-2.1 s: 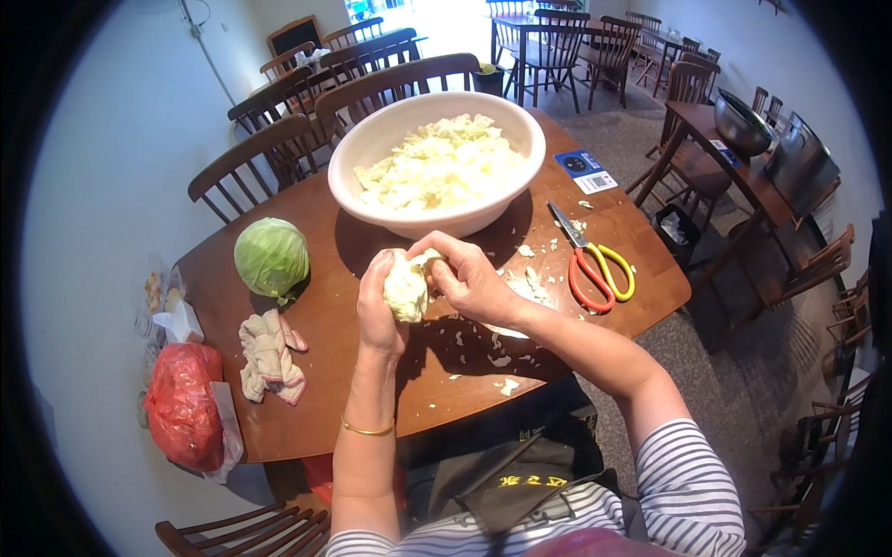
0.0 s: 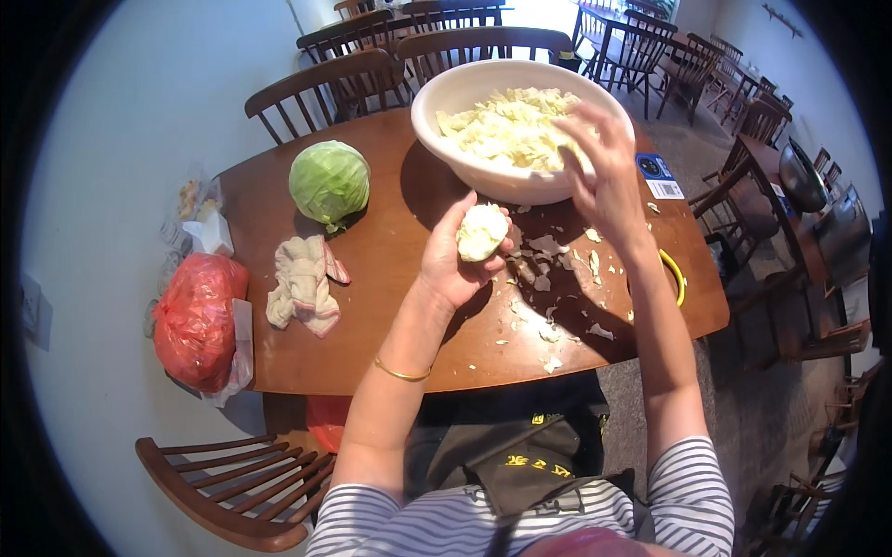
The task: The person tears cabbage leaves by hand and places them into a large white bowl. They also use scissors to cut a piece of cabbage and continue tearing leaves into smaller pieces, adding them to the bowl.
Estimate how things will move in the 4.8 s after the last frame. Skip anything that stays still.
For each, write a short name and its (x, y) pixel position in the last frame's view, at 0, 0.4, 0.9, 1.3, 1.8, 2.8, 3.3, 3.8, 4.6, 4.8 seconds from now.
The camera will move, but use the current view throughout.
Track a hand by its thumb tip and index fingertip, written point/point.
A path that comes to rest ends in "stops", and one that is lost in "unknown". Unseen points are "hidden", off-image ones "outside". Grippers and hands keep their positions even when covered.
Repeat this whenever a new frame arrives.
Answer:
small pale cabbage heart: (481, 233) (485, 243) (489, 246) (490, 251) (495, 251) (481, 269) (482, 269) (498, 260) (486, 246) (459, 248)
torn cabbage leaf piece: hidden hidden hidden hidden (512, 224) (514, 228) (519, 227) (526, 222) (542, 197) (611, 130)
left hand: (470, 199)/(501, 212) (476, 205)/(494, 215) (482, 205)/(502, 217) (485, 195)/(513, 232) (496, 211)/(511, 225) (507, 217)/(501, 236) (505, 218)/(508, 233) (504, 215)/(514, 220) (519, 232)/(488, 175) (438, 188)/(465, 193)
right hand: (553, 176)/(544, 148) (505, 240)/(498, 217) (504, 241)/(505, 221) (497, 247)/(514, 235) (519, 216)/(513, 215) (517, 207)/(510, 224) (524, 215)/(516, 227) (539, 198)/(527, 212) (548, 196)/(536, 191) (581, 123)/(588, 102)

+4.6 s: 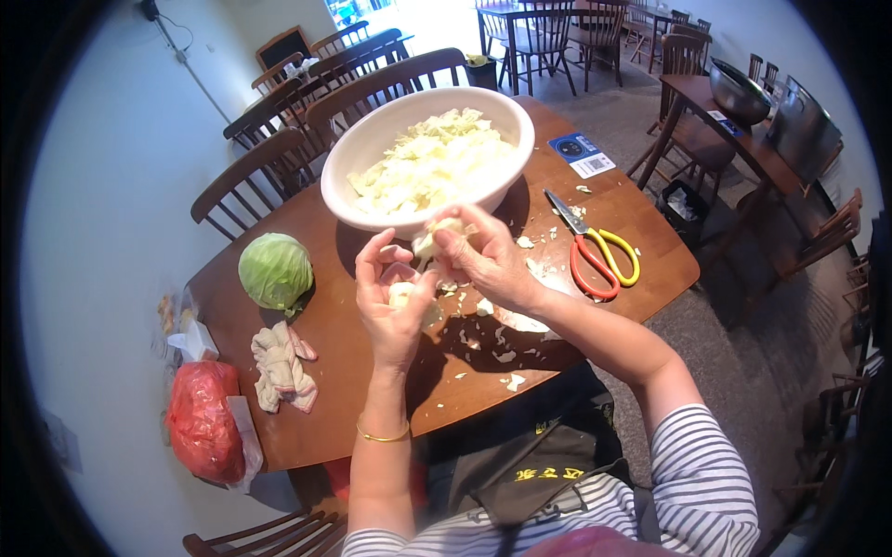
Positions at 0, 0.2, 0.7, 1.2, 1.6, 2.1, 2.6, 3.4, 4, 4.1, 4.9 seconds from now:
small pale cabbage heart: (407, 298) (394, 303) (404, 269) (426, 273) (425, 275) (408, 267) (391, 280) (389, 284) (393, 285) (394, 283) (410, 267)
torn cabbage leaf piece: (438, 237) (483, 143) hidden hidden hidden hidden hidden hidden hidden hidden hidden
left hand: (432, 274)/(388, 232) (356, 255)/(383, 250) (371, 251)/(402, 239) (404, 248)/(430, 261) (392, 248)/(431, 261) (363, 249)/(414, 248) (365, 252)/(398, 255) (414, 262)/(411, 257) (423, 266)/(413, 245) (425, 263)/(410, 238) (366, 246)/(403, 241)
right hand: (440, 234)/(432, 232) (450, 150)/(453, 124) (420, 278)/(408, 248) (425, 248)/(425, 249) (431, 250)/(423, 250) (436, 229)/(414, 241) (432, 256)/(427, 242) (431, 260)/(434, 255) (427, 247)/(423, 241) (430, 262)/(422, 244) (410, 283)/(415, 248)

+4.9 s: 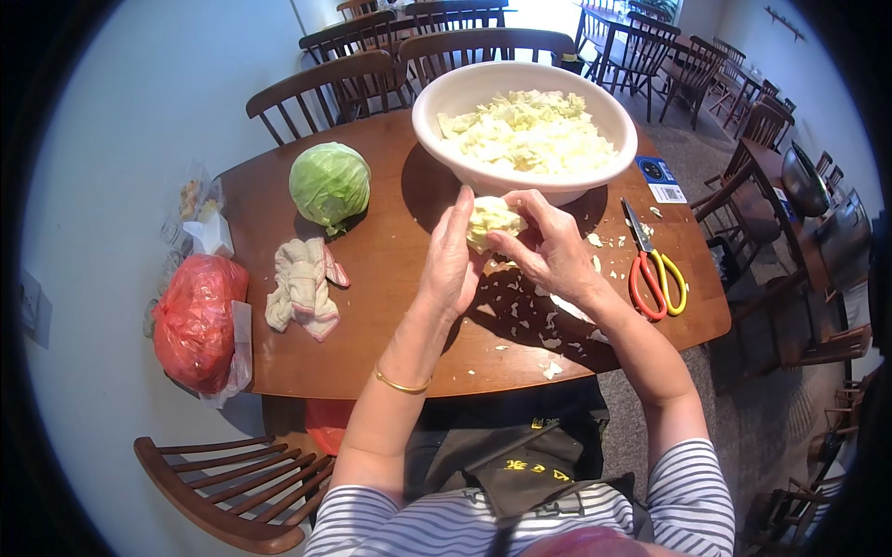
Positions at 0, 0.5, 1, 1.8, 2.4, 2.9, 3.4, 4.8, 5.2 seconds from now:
small pale cabbage heart: (492, 223) (503, 235) (503, 231) (485, 244) (488, 243) (486, 256) (475, 273) (486, 239) (504, 224)
torn cabbage leaf piece: hidden hidden hidden hidden (502, 212) (507, 227) (509, 233) hidden hidden
left hand: (456, 186)/(489, 195) (478, 203)/(495, 224) (475, 199)/(496, 218) (463, 201)/(493, 219) (473, 194)/(507, 212) (495, 211)/(498, 226) (488, 215)/(501, 233) (473, 204)/(496, 207) (483, 203)/(507, 208)
right hand: (491, 238)/(503, 206) (496, 234)/(508, 223) (503, 222)/(510, 215) (502, 229)/(498, 216) (516, 206)/(510, 213) (509, 223)/(514, 252) (517, 242)/(515, 262) (486, 257)/(488, 222) (523, 205)/(499, 213)

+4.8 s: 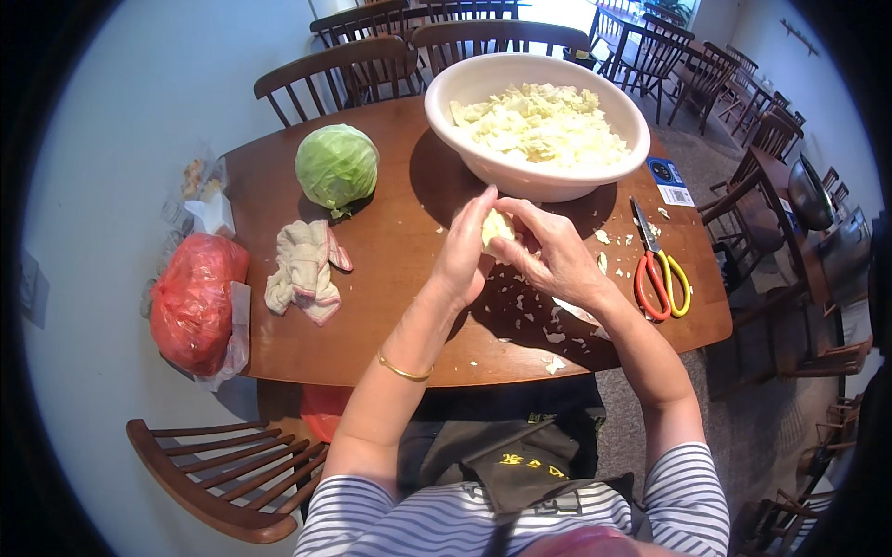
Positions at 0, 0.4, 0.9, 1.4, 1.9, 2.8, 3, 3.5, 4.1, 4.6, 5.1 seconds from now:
small pale cabbage heart: (496, 228) (515, 214) (523, 202) (492, 202) (506, 200) (528, 210) (529, 211) (532, 215) (503, 210) stops
left hand: (484, 193)/(508, 197) (495, 191)/(519, 198) (516, 203)/(516, 201) (493, 183)/(504, 191) (528, 214)/(517, 191) (532, 214)/(534, 211) (532, 212)/(531, 213) (523, 206)/(535, 206) (498, 196)/(502, 192) (494, 195)/(501, 192) (479, 187)/(501, 182)
right hand: (496, 246)/(499, 211) (535, 196)/(511, 203) (540, 192)/(530, 194) (523, 214)/(514, 201) (578, 171)/(578, 136) (543, 187)/(529, 198) (544, 192)/(536, 195) (564, 174)/(538, 187) (514, 212)/(523, 204) (522, 205)/(523, 204) (597, 167)/(578, 171)

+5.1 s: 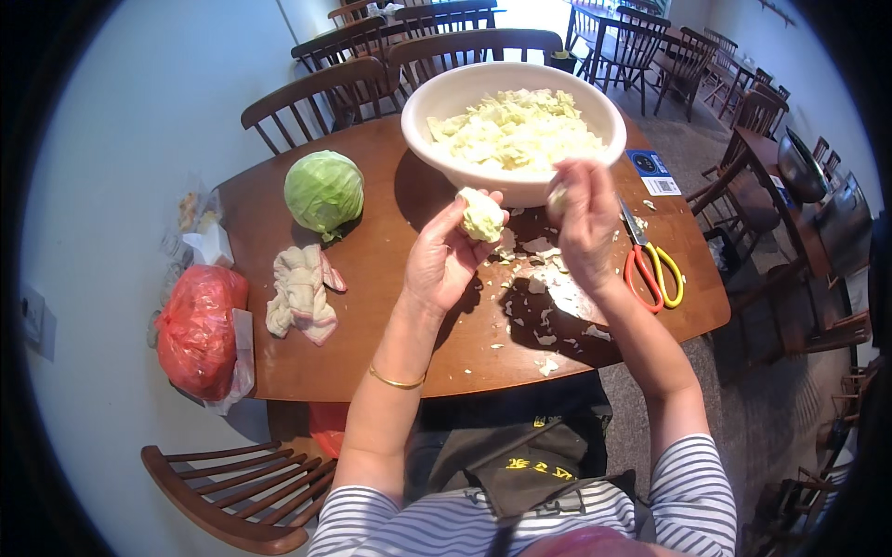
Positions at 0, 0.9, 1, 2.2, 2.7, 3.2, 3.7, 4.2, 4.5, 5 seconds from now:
small pale cabbage heart: (481, 216) (486, 214) (487, 223) (472, 254) (467, 254) (468, 236) (455, 226) (482, 219) (487, 232) (490, 244)
torn cabbage leaf piece: hidden hidden hidden (508, 235) (495, 226) (515, 213) hidden hidden hidden hidden
left hand: (458, 200)/(480, 192) (480, 214)/(490, 208) (483, 218)/(492, 210) (496, 216)/(494, 219) (482, 216)/(485, 214) (492, 228)/(493, 205) (447, 212)/(455, 178) (474, 209)/(483, 206) (478, 212)/(488, 216) (490, 221)/(495, 225)
right hand: (570, 168)/(552, 173) (495, 228)/(505, 205) (499, 230)/(505, 207) (514, 204)/(507, 223) (512, 216)/(503, 220) (515, 213)/(509, 204) (464, 223)/(476, 193) (490, 218)/(484, 198) (493, 211)/(474, 193) (498, 214)/(486, 205)

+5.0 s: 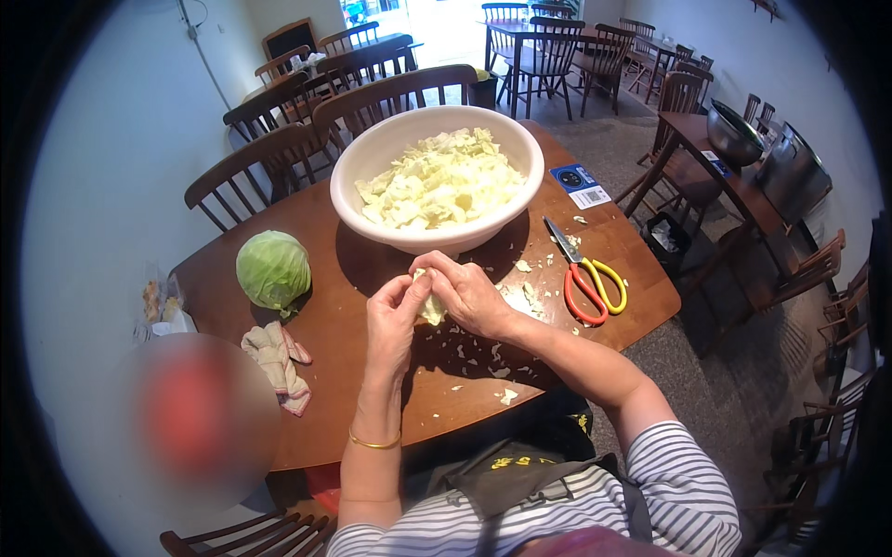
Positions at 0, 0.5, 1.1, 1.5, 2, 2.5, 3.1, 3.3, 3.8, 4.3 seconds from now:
small pale cabbage heart: (429, 299) (414, 277) (431, 271) (430, 268) (425, 279) (425, 290) (407, 273) (420, 271) (425, 266) (447, 271)
scissors with red and yellow handles: (581, 269) (581, 269) (581, 269) (581, 269) (581, 269) (581, 269) (573, 267) (581, 269) (603, 253) (555, 317)
left hand: (424, 279)/(430, 281) (392, 272)/(398, 256) (416, 275)/(422, 266) (417, 274)/(421, 262) (412, 270)/(416, 264) (420, 279)/(423, 274) (392, 269)/(403, 259) (413, 272)/(416, 255) (425, 273)/(419, 249) (443, 281)/(431, 254)
right hand: (430, 271)/(419, 263) (417, 289)/(420, 248) (445, 252)/(428, 258) (446, 250)/(427, 256) (426, 268)/(427, 267) (430, 274)/(417, 264) (566, 278)/(569, 259) (600, 300)/(598, 271) (605, 280)/(592, 258) (564, 346)/(545, 289)

